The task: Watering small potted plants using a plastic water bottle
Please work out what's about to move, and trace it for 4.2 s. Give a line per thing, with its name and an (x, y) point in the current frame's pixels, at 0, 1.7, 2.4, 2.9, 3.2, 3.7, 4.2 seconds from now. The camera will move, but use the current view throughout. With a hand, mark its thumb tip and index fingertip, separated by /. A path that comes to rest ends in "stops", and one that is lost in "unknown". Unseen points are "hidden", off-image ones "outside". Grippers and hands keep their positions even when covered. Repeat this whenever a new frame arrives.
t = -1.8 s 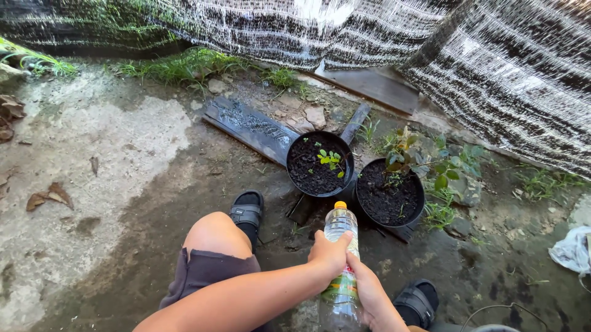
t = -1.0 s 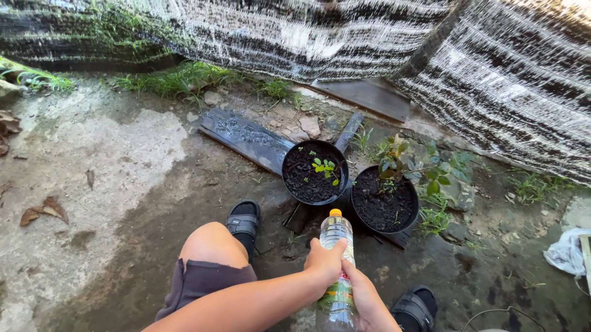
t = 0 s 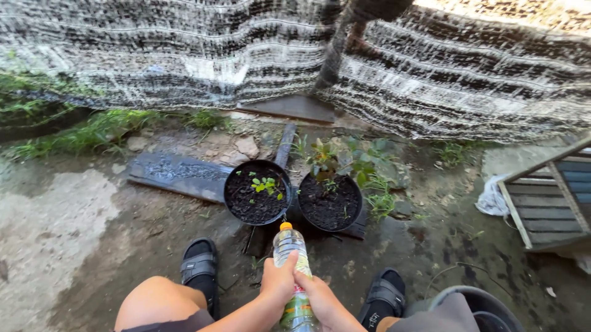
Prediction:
clear plastic water bottle with orange cap: (295, 288) (294, 280) (293, 271) (302, 280) (311, 290) (323, 294) (322, 290)
left hand: (294, 253)/(286, 266) (288, 253)/(280, 261) (284, 249)/(272, 262) (298, 253)/(286, 263) (315, 256)/(304, 265) (335, 262)/(322, 266) (339, 261)/(325, 267)
right hand: (294, 272)/(287, 278) (293, 269)/(282, 273) (300, 279)/(293, 259) (300, 271)/(291, 277) (314, 272)/(303, 281) (327, 277)/(315, 281) (331, 274)/(320, 275)

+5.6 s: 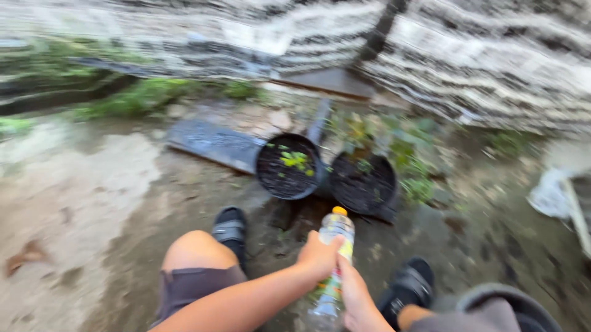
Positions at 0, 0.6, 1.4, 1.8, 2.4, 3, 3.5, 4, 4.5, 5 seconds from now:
clear plastic water bottle with orange cap: (331, 271) (321, 269) (321, 267) (322, 268) (323, 270) (330, 260) (328, 265) (339, 267) (360, 246) (352, 236)
left hand: (340, 239)/(326, 243) (326, 234)/(313, 242) (324, 234)/(313, 242) (326, 234)/(315, 243) (328, 235)/(318, 244) (331, 233)/(314, 239) (331, 236)/(320, 242) (353, 240)/(338, 241) (369, 228)/(361, 208) (364, 222)/(357, 203)
right hand: (334, 254)/(321, 256) (324, 248)/(309, 253) (323, 249)/(310, 252) (325, 248)/(311, 253) (327, 249)/(313, 254) (334, 242)/(326, 249) (332, 251)/(318, 255) (344, 251)/(330, 253) (353, 242)/(359, 233) (345, 253)/(348, 226)

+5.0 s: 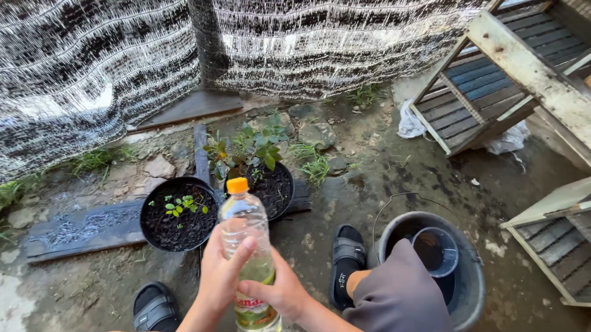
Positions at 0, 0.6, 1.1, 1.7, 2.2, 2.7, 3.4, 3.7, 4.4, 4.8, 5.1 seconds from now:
clear plastic water bottle with orange cap: (249, 260) (248, 258) (263, 279) (261, 288) (259, 287) (262, 290) (266, 288) (270, 283) (272, 278) (273, 274) (271, 286)
left hand: (252, 241)/(244, 224) (251, 256)/(248, 219) (267, 245)/(271, 249) (259, 253)/(260, 259) (256, 252)/(256, 260) (259, 255)/(259, 262) (271, 251)/(270, 258) (276, 249)/(275, 257) stops
right hand: (242, 284)/(245, 251) (251, 276)/(233, 256) (266, 260)/(249, 275) (259, 265)/(244, 275) (256, 265)/(243, 275) (258, 266)/(243, 276) (269, 262)/(250, 271) (272, 258)/(253, 264) (275, 255)/(258, 258) (276, 256)/(256, 261) (274, 260)/(253, 271)

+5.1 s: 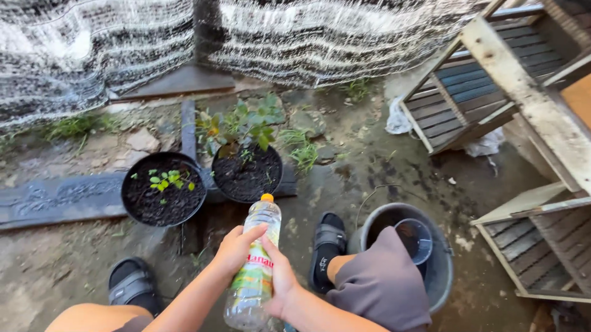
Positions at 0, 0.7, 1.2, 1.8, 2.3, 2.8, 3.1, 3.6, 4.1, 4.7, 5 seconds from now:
clear plastic water bottle with orange cap: (256, 263) (248, 267) (239, 270) (239, 269) (244, 264) stops
left hand: (264, 228)/(261, 237) (253, 232)/(251, 241) (239, 235)/(236, 243) (238, 233)/(235, 242) (246, 230)/(243, 240) stops
right hand: (261, 237)/(239, 247) (251, 241)/(231, 253) (239, 246)/(222, 260) (239, 244)/(222, 259) (244, 241)/(227, 253) (246, 239)/(228, 251) (246, 238)/(227, 251) (246, 238)/(229, 249) stops

